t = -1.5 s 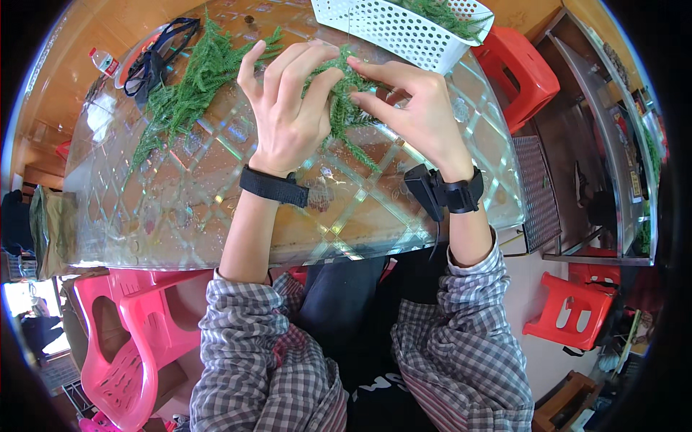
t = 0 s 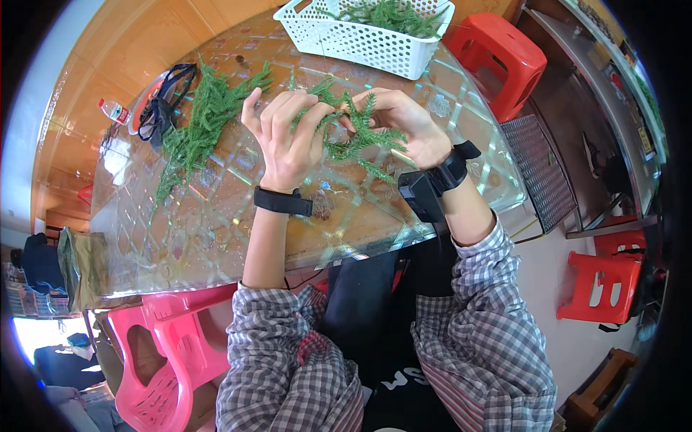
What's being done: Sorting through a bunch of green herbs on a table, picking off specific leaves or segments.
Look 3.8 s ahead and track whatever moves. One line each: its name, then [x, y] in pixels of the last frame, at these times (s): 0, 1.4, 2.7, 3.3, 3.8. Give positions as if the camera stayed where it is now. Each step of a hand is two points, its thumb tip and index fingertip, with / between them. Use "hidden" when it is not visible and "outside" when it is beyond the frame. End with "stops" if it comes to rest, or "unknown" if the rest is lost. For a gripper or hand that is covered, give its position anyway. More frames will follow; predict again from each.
short branching green herb sprig: [355, 130] [356, 133] [337, 114] [325, 113] [329, 113]
left hand: [314, 118]/[327, 110] [334, 127]/[355, 112] [334, 119]/[320, 121] [327, 100]/[328, 111] [328, 101]/[312, 98]
right hand: [357, 105]/[343, 110] [370, 114]/[358, 113] [364, 117]/[344, 104] [353, 111]/[338, 103] [346, 113]/[338, 100]

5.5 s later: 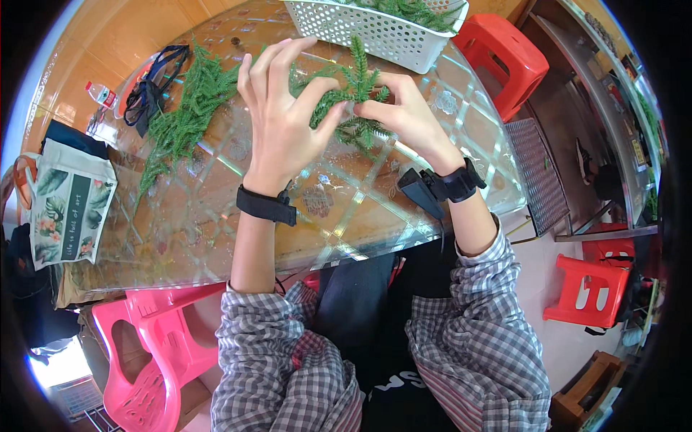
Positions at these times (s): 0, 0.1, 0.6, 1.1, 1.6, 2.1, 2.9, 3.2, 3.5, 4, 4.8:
short branching green herb sprig: [355, 99] [352, 96] [337, 81] [336, 79] [329, 103] [335, 111] [335, 106] [345, 109] [344, 111] [344, 113] [348, 124]
left hand: [338, 103]/[332, 87] [335, 102]/[327, 91] [332, 98]/[320, 94] [326, 92]/[319, 84] [310, 97]/[317, 89] [319, 100]/[324, 93] [320, 99]/[322, 89] [321, 102]/[354, 91] [320, 99]/[349, 91] [322, 99]/[346, 90] [334, 111]/[339, 103]
right hand: [354, 109]/[349, 92] [356, 104]/[352, 84] [362, 89]/[348, 60] [359, 90]/[348, 67] [345, 103]/[337, 86] [353, 109]/[340, 101] [349, 103]/[342, 97] [355, 100]/[347, 98] [355, 104]/[347, 103] [359, 107]/[349, 105] [359, 118]/[364, 113]

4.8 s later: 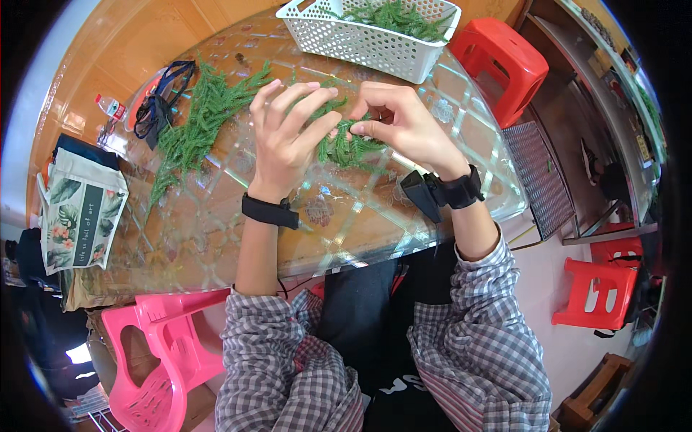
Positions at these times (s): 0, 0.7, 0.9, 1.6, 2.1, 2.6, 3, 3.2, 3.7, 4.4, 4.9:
short branching green herb sprig: [344, 137] [325, 130] [319, 132] [335, 126] [338, 114] [341, 115] [340, 114] [339, 110] [332, 113] [335, 115] [338, 117]
left hand: [330, 124]/[334, 117] [329, 129]/[331, 141] [320, 129]/[329, 143] [314, 104]/[329, 105] [317, 99]/[313, 89] [331, 111]/[322, 100] [329, 110]/[320, 102] [328, 109]/[322, 102] [326, 105]/[321, 105] [329, 106]/[323, 106] [329, 110]/[323, 110]
right hand: [354, 130]/[359, 125] [351, 134]/[351, 134] [347, 135]/[345, 136] [355, 118]/[350, 112] [361, 106]/[360, 103] [359, 108]/[356, 103] [357, 110]/[355, 102] [362, 99]/[357, 82] [357, 104]/[342, 89] [353, 102]/[345, 91] [356, 106]/[349, 98]

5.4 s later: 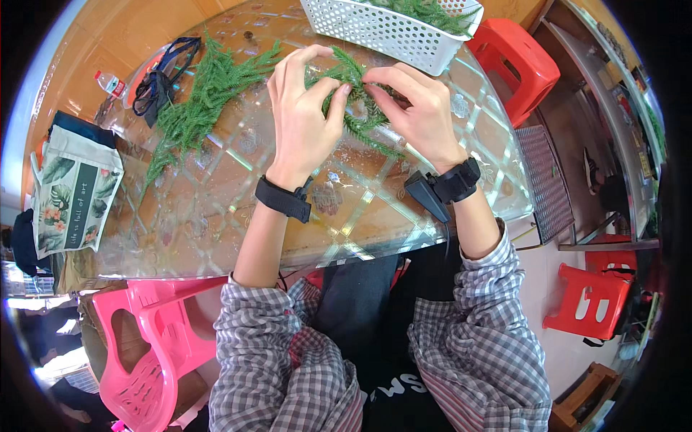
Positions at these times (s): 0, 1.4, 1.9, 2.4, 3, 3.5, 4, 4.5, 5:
short branching green herb sprig: [355, 97] [354, 101] [348, 84] [343, 79] [345, 80] [324, 74] [366, 36] [355, 28] [353, 43]
right hand: [375, 87]/[369, 76] [374, 90]/[368, 80] [387, 71]/[383, 43] [386, 76]/[379, 71] [384, 78]/[381, 73] [382, 83]/[378, 76] [408, 63]/[401, 59] [415, 63]/[407, 49] [407, 69]/[399, 59]

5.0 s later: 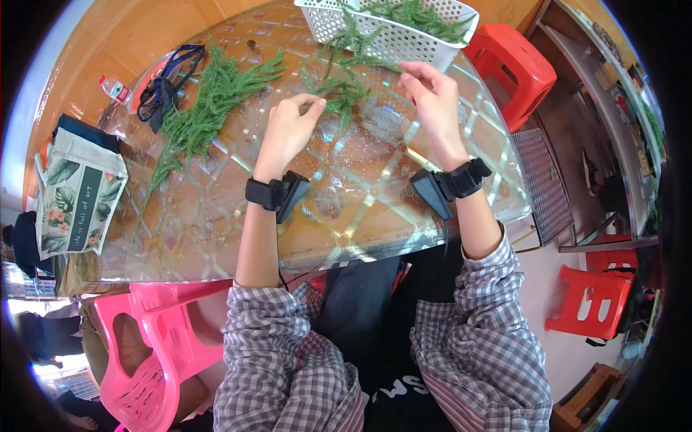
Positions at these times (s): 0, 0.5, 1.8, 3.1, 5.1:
short branching green herb sprig: [353, 52] [353, 69] [341, 83] stops
left hand: [322, 102]/[319, 102] [329, 99]/[327, 91] [189, 160]/[198, 154] [179, 186]/[183, 176] [170, 191]/[174, 180]

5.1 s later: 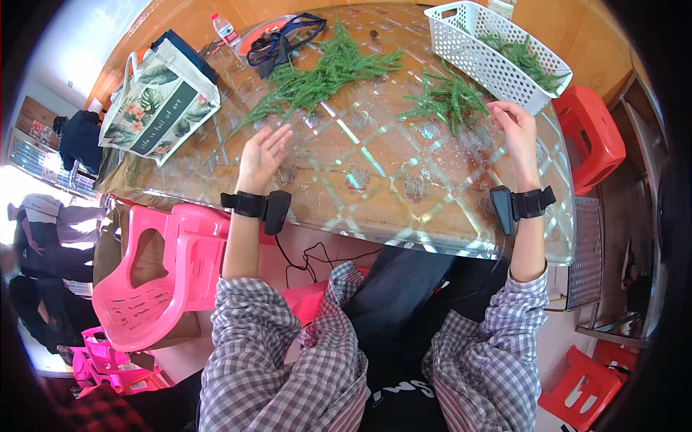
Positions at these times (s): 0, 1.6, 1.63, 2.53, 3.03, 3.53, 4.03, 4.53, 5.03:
long green herb sprig: hidden [385, 120] [385, 120] [383, 126] [379, 117] [414, 164] [380, 133] [349, 38] [432, 61]
left hand: [264, 131]/[269, 124] [292, 116]/[298, 108] [290, 117]/[296, 107] [290, 115]/[297, 109] [267, 114]/[274, 115] [319, 136]/[327, 144] [302, 123]/[310, 131] [247, 52]/[266, 50] [350, 50]/[359, 52]

